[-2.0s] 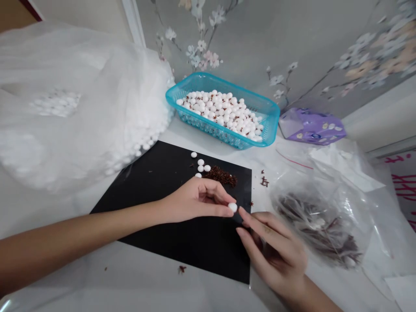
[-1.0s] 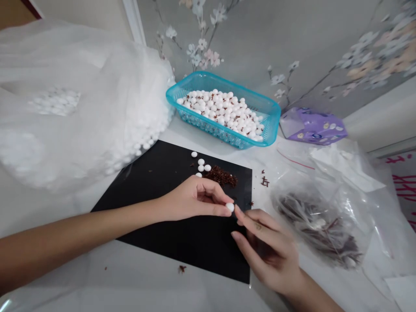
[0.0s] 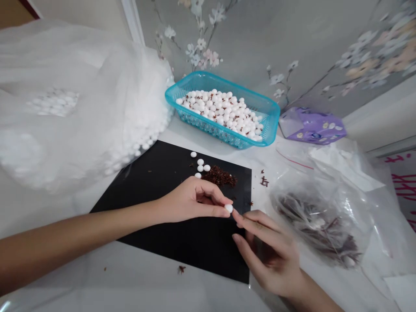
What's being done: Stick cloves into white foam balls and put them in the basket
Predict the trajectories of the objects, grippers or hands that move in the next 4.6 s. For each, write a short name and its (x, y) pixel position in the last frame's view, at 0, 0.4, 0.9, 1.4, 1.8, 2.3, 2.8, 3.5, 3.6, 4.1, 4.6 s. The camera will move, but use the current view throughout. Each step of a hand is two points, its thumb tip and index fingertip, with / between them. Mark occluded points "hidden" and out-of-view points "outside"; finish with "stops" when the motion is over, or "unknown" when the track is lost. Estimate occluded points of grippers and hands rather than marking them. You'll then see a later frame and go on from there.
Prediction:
white foam ball: (228, 208) (222, 195) (198, 176) hidden hidden hidden hidden hidden hidden hidden hidden
small bunch of white foam balls: (201, 166) (201, 166) (201, 166) (197, 162) (194, 163) (181, 147) (186, 149) (204, 124) hidden hidden hidden
left hand: (228, 215)/(232, 208) (221, 196)/(218, 192) (201, 178)/(207, 159) (201, 170)/(205, 162) (199, 168)/(201, 161) (190, 140)/(193, 145) (201, 148)/(191, 154) (208, 131)/(205, 132) (212, 94)/(210, 99) (205, 87)/(211, 84) (209, 143)/(203, 144)
right hand: (240, 239)/(232, 214) (244, 231)/(236, 205) (247, 221)/(237, 208) (246, 221)/(236, 211) (245, 220)/(235, 213) (245, 220)/(235, 215) (244, 219)/(235, 215) (234, 213)/(225, 214) (231, 211)/(222, 213) (223, 223)/(212, 223) (223, 226)/(211, 227)

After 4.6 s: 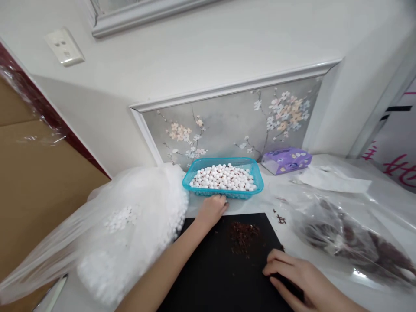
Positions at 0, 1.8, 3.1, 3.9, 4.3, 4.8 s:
handful of white foam balls: hidden (124, 216) (177, 207) (227, 203) (222, 203) (222, 203)
white foam ball: hidden hidden hidden hidden (219, 211) (257, 226)
left hand: (228, 204)/(225, 205) (133, 208)/(133, 217) (184, 207)/(185, 206) (227, 209)/(229, 195) (228, 207)/(223, 217) (259, 227)/(256, 224)

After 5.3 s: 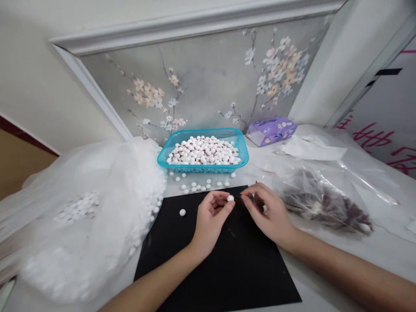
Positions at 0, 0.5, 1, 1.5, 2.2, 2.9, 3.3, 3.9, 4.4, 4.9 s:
white foam ball: (230, 198) (231, 198) (234, 201) (227, 197) (217, 189) (219, 192) (220, 191) (229, 195) (232, 198) (233, 200)
left hand: (234, 201)/(230, 197) (234, 201)/(232, 198) (237, 203)/(236, 199) (227, 197)/(228, 192) (220, 192)/(216, 187) (224, 195)/(218, 191) (225, 195)/(219, 191) (232, 200)/(228, 194) (237, 204)/(234, 198) (238, 206)/(235, 201)
right hand: (245, 197)/(242, 199) (240, 203)/(234, 198) (242, 200)/(240, 204) (247, 191)/(247, 194) (242, 211)/(237, 214) (241, 206)/(235, 207) (241, 205)/(236, 205) (244, 196)/(244, 200) (241, 198)/(242, 203) (241, 199)/(242, 205)

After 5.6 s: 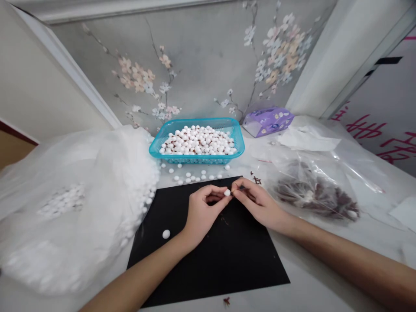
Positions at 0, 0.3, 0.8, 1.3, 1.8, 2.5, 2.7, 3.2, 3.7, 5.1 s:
white foam ball: (227, 192) (227, 194) (228, 197) (230, 196) (230, 197) (230, 196) (227, 193) (174, 176) hidden hidden
left hand: (232, 197)/(229, 193) (232, 199)/(229, 196) (233, 201)/(230, 199) (235, 199)/(231, 197) (235, 200)/(230, 200) (235, 200)/(231, 200) (231, 196)/(228, 193) (180, 180)/(173, 180) (169, 144)/(168, 141) (221, 185)/(218, 179)
right hand: (233, 190)/(235, 195) (232, 191)/(234, 195) (231, 193)/(233, 196) (237, 199)/(230, 191) (235, 200)/(232, 196) (235, 201)/(233, 197) (233, 198)/(233, 189) (234, 195)/(232, 193) (233, 196)/(230, 195) (236, 194)/(230, 192)

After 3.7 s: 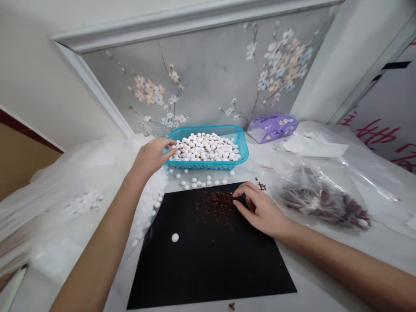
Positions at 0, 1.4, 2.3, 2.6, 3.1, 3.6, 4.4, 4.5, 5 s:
white foam ball: hidden (221, 185) (238, 200) (237, 199) (238, 199) (227, 192) (227, 193) (230, 193) (238, 198)
left hand: (178, 150)/(177, 147) (226, 190)/(223, 184) (240, 200)/(240, 201) (238, 199)/(238, 200) (237, 198)/(238, 200) (227, 192)/(228, 192) (228, 193)/(229, 193) (231, 194)/(231, 193) (237, 197)/(240, 199)
right hand: (238, 201)/(235, 199) (241, 198)/(235, 196) (248, 203)/(247, 202) (249, 203)/(245, 198) (251, 203)/(250, 203) (268, 188)/(257, 186) (261, 180)/(259, 185) (258, 179)/(256, 183) (248, 195)/(243, 197)

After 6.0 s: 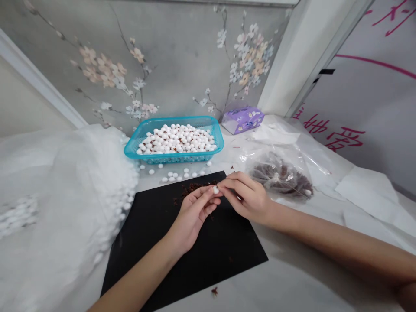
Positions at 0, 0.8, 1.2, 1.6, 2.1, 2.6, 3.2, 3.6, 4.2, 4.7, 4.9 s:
white foam ball: hidden hidden hidden hidden (158, 262) (155, 239) (173, 174) (150, 173) (150, 174) (164, 173) (177, 173)
left hand: (215, 189)/(217, 190) (213, 189)/(215, 191) (211, 188)/(213, 188) (207, 185)/(212, 188) (239, 218)/(236, 235) (238, 226)/(238, 232) (174, 176)/(175, 176) (150, 174)/(151, 174) (150, 174)/(152, 175) (165, 173)/(162, 171) (177, 174)/(177, 171)
right hand: (226, 189)/(218, 188) (220, 194)/(212, 191) (217, 191)/(216, 176) (219, 189)/(213, 184) (191, 154)/(185, 146) (156, 227)/(152, 229) (175, 176)/(172, 173) (178, 204)/(171, 206) (180, 191)/(172, 194) (172, 175)/(169, 177) (175, 168)/(178, 166)

